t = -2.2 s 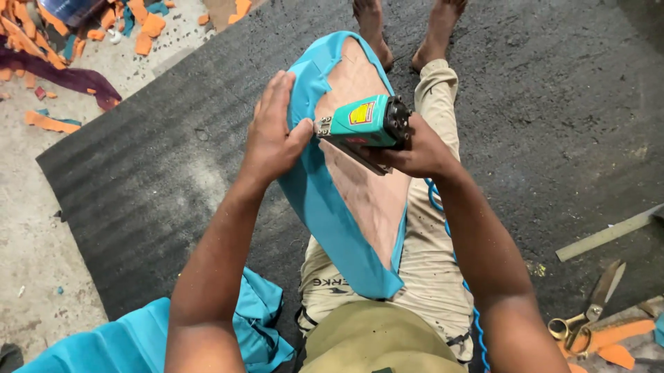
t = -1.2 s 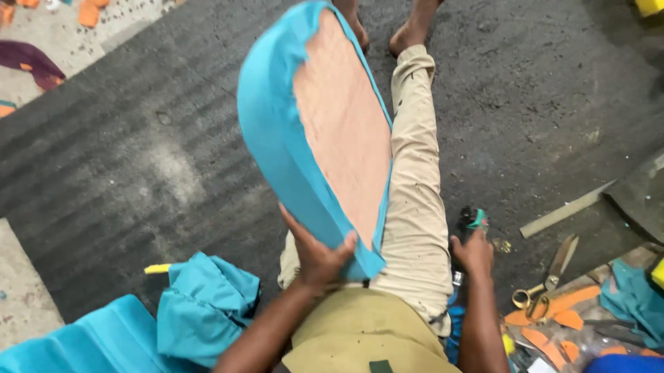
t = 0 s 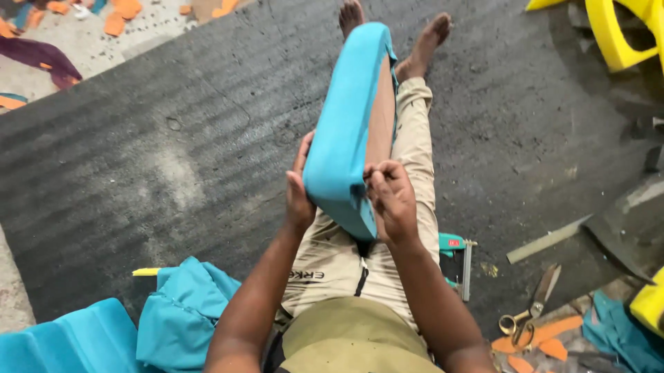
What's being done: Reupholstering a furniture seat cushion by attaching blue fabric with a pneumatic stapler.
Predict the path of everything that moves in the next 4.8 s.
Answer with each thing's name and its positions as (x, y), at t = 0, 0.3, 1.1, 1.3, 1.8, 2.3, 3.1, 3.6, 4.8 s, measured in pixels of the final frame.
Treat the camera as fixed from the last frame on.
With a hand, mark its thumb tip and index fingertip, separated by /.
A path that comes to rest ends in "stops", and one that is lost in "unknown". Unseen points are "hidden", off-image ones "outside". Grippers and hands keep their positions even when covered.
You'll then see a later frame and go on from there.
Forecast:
blue fabric-covered seat cushion: (353, 126) (354, 127) (343, 124) (344, 123) (349, 123) (358, 124) (343, 131) (339, 128) (333, 133)
teal pneumatic stapler: (454, 259) (454, 259) (454, 259) (454, 259) (454, 259) (454, 259) (475, 242) (360, 191) (380, 186)
left hand: (287, 176)/(311, 134) (293, 181)/(314, 134) (336, 187)/(311, 156) (333, 194)/(325, 166) (328, 183)/(330, 174) (324, 181)/(303, 139) (323, 171)/(299, 140) (318, 182)/(296, 143) (319, 168)/(272, 153)
right hand: (375, 175)/(372, 172) (382, 170)/(378, 172) (352, 165)/(356, 176) (350, 171)/(353, 180) (342, 172)/(350, 155) (328, 188)/(328, 190) (460, 243)/(464, 244) (362, 210)/(362, 200) (376, 206)/(378, 187)

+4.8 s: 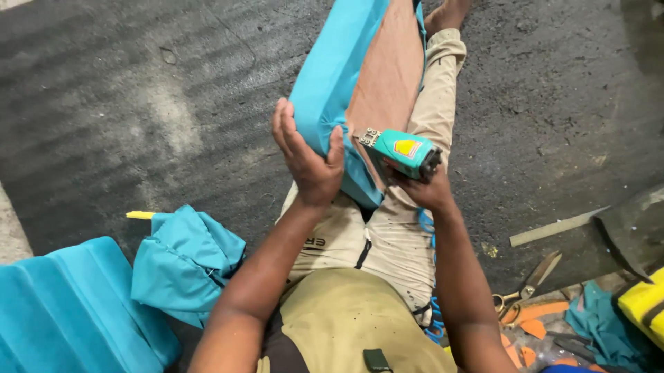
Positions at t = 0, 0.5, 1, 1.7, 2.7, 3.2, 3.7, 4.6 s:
blue fabric-covered seat cushion: (361, 88) (357, 83) (361, 77) (385, 106) (367, 116) (365, 122) (368, 119) (380, 107)
teal pneumatic stapler: (399, 153) (378, 152) (416, 138) (421, 161) (440, 19) (428, 18) (503, 164) (496, 248)
left hand: (338, 127)/(286, 104) (339, 128)/(285, 102) (364, 158)/(290, 122) (390, 61)/outside (362, 12)/outside (363, 19)/outside (365, 225)/(312, 156) (294, 123)/(335, 72)
right hand: (390, 175)/(395, 154) (392, 160)/(390, 140) (406, 156)/(409, 134) (410, 179)/(417, 158) (427, 55)/(439, 15) (417, 55)/(423, 21) (487, 167)/(503, 169) (417, 167)/(423, 168)

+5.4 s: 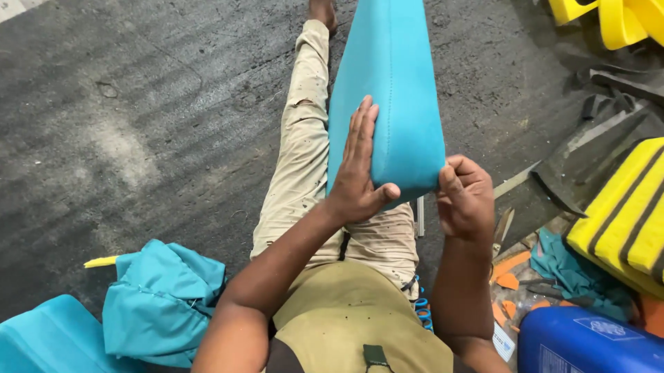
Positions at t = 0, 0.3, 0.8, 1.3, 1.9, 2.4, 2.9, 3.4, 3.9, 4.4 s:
blue fabric-covered seat cushion: (386, 98) (394, 103) (396, 106) (366, 100) (375, 95) (380, 90) (362, 99) (358, 97) (351, 99) (365, 100)
teal pneumatic stapler: (419, 216) (419, 216) (419, 216) (419, 216) (419, 216) (419, 216) (419, 216) (438, 183) (466, 158) (404, 162)
left hand: (398, 193)/(369, 109) (398, 190)/(370, 105) (383, 186)/(364, 101) (376, 172)/(320, 101) (371, 176)/(368, 153) (355, 156)/(356, 147) (330, 149)/(301, 110) (342, 147)/(311, 109) (339, 148)/(309, 115) (343, 160)/(316, 115)
right hand: (446, 168)/(441, 167) (458, 165)/(459, 161) (449, 153)/(437, 172) (394, 144)/(392, 160) (367, 152)/(373, 168) (357, 155)/(361, 148) (362, 155)/(356, 147) (431, 195)/(434, 196) (450, 167)/(457, 159) (399, 180)/(398, 165)

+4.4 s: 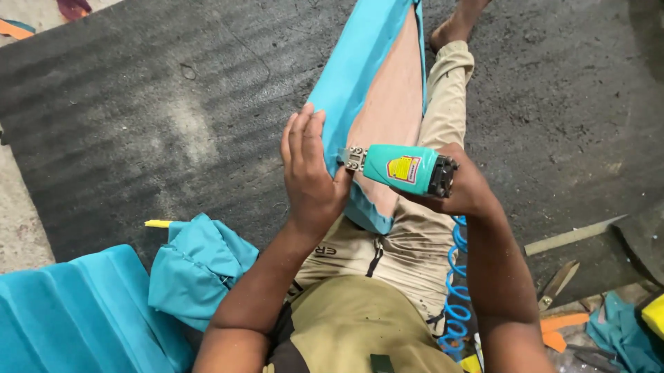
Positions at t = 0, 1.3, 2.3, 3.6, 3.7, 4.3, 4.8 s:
blue fabric-covered seat cushion: (371, 104) (355, 107) (361, 103) (356, 96) (356, 98) (403, 96) (469, 154)
teal pneumatic stapler: (399, 171) (409, 162) (398, 156) (371, 127) (372, 129) (498, 207) (474, 281)
left hand: (344, 161)/(319, 111) (327, 136)/(282, 109) (321, 140)/(292, 76) (323, 133)/(295, 74) (323, 136)/(296, 76) (384, 152)/(355, 84) (456, 257)/(470, 206)
right hand: (399, 191)/(401, 175) (400, 178)/(403, 161) (395, 176)/(392, 160) (369, 158)/(366, 133) (370, 159)/(365, 135) (476, 212)/(496, 210) (556, 251)/(558, 239)

